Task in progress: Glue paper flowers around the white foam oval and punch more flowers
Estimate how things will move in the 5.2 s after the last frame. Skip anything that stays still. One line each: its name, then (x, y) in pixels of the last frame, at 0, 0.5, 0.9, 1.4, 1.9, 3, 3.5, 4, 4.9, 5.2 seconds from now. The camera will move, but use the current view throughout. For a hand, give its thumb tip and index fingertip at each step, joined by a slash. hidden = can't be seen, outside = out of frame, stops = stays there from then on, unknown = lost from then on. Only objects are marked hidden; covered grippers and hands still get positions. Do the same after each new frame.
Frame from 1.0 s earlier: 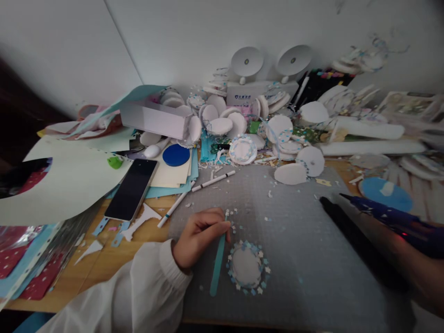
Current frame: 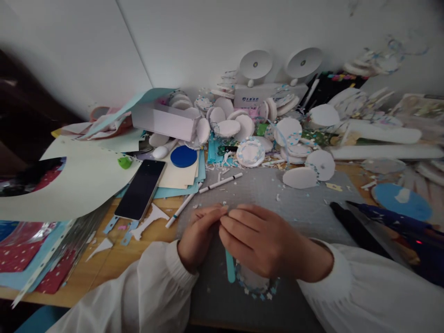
teal tweezers: (229, 254) (306, 207) (287, 222) (285, 223) (283, 223) (297, 227) (298, 240) (300, 246) (293, 227) (288, 227)
white foam oval with blue and white flower garland: (255, 277) (255, 277) (259, 269) (257, 271) (256, 271) (254, 265) stops
tiny pale paper flower: (248, 216) (267, 221) (258, 246) (255, 248) (255, 248) (259, 242) (255, 241) stops
left hand: (227, 208)/(226, 229) (246, 243)/(235, 253) (248, 253)/(241, 263) (250, 253)/(242, 266) (249, 252)/(242, 264) (249, 249)/(238, 260) stops
right hand: (227, 240)/(219, 234) (296, 205)/(295, 206) (278, 224)/(277, 227) (275, 227)/(275, 230) (273, 226)/(273, 230) (284, 233)/(284, 232) (280, 246)/(279, 241) (277, 251)/(280, 243) (280, 232)/(279, 230) (276, 230)/(275, 228)

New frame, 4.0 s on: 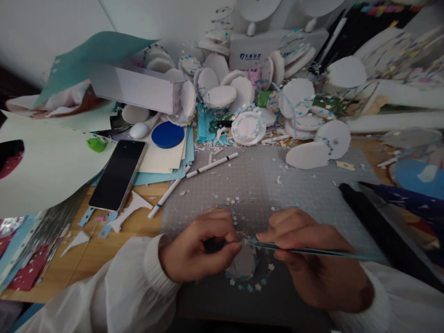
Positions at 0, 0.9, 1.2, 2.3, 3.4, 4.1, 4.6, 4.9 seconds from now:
teal tweezers: (309, 251) (298, 222) (291, 221) outside (292, 221) (289, 218) (279, 217) (271, 221)
left hand: (240, 245)/(228, 258) (242, 244)/(228, 259) (242, 245)/(228, 258) (244, 248)/(240, 245) (240, 223)/(243, 226) (207, 190)/(206, 175) (197, 189)/(205, 185) (200, 192)/(202, 178)
right hand: (275, 252)/(281, 248) (279, 227)/(280, 226) (275, 225)/(274, 224) outside (276, 226)/(293, 225) (268, 219)/(278, 224) (260, 218)/(269, 223) (253, 221)/(261, 226)

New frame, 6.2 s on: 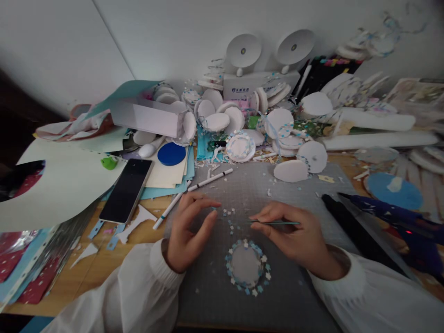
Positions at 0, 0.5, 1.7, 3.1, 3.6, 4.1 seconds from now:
blue hot glue gun: (400, 218) (400, 218) (400, 218) (400, 218) (406, 224) (438, 207)
teal tweezers: (269, 222) (262, 222) (272, 219) (244, 304) (180, 292) (210, 248)
tiny blue paper flower: hidden (231, 222) (232, 224) (231, 230) (201, 222) (232, 212)
left hand: (214, 213)/(220, 206) (211, 212)/(219, 206) (229, 228)/(234, 228) (246, 259)/(242, 289) (199, 243)/(187, 278) (231, 222)/(218, 243)
right hand: (253, 224)/(262, 228) (250, 222)/(255, 227) (264, 220)/(273, 221) unknown

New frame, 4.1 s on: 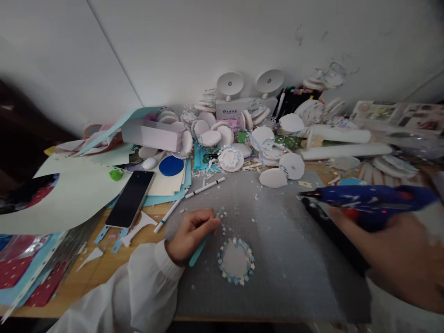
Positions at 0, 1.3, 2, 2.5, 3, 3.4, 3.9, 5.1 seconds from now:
blue hot glue gun: (375, 201) (292, 218) (297, 220) (325, 218) (364, 215) stops
teal tweezers: (204, 241) (209, 243) (208, 245) (208, 247) (224, 253) (239, 265) (264, 210) (257, 215)
tiny blue paper flower: (222, 211) (228, 219) (227, 219) (217, 214) (221, 219) (226, 222) (232, 228) (232, 232)
left hand: (221, 219)/(211, 239) (227, 231)/(211, 248) (225, 230)/(213, 249) (218, 220)/(219, 238) (225, 216)/(233, 233) (233, 224)/(223, 243) (223, 252)/(217, 261) (225, 243)/(219, 253)
right hand: (321, 210)/(334, 221) (270, 220)/(280, 234) (269, 217)/(276, 212) unknown

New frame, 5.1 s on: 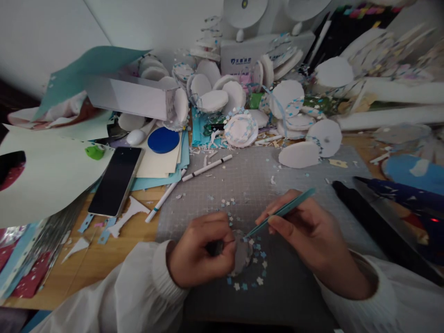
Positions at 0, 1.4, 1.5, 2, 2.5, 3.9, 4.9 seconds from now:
teal tweezers: (281, 212) (269, 212) (268, 212) (290, 200) (286, 208) (277, 224) (282, 217)
white foam oval with blue and white flower garland: (242, 257) (241, 256) (240, 256) (239, 248) (232, 233) (233, 245) (232, 239)
left hand: (232, 243)/(225, 259) (233, 243)/(224, 257) (234, 245)/(223, 259) (231, 225)/(218, 244) (226, 217)/(215, 235) (235, 299)/(238, 214) (236, 280)/(239, 228)
right hand: (268, 215)/(271, 217) (263, 211)/(264, 214) (261, 211)/(262, 214) (288, 192)/(284, 192) (258, 221)/(261, 224) (262, 239)/(264, 247) (264, 227)/(262, 237)

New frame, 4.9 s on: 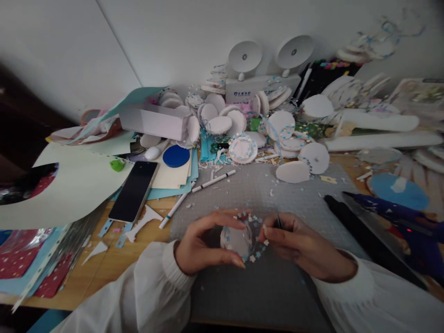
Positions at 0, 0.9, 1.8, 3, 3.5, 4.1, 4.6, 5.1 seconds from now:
teal tweezers: (279, 221) (306, 200) (296, 202) (266, 221) (275, 216) (266, 225) (265, 227) (270, 211)
white foam oval with blue and white flower garland: (238, 240) (244, 253) stops
left hand: (243, 274)/(244, 228) (245, 305)/(249, 215) (198, 193)/(184, 219) (215, 214)/(198, 235) (216, 205)/(206, 227) (212, 202)/(213, 221) (214, 202)/(219, 216) (227, 212)/(230, 212)
right hand: (264, 229)/(263, 239) (283, 197)/(266, 207) (275, 201)/(275, 199) (251, 221)/(259, 223) (257, 218)/(267, 220) (250, 225)/(259, 230) (250, 228)/(257, 230) (262, 213)/(274, 214)

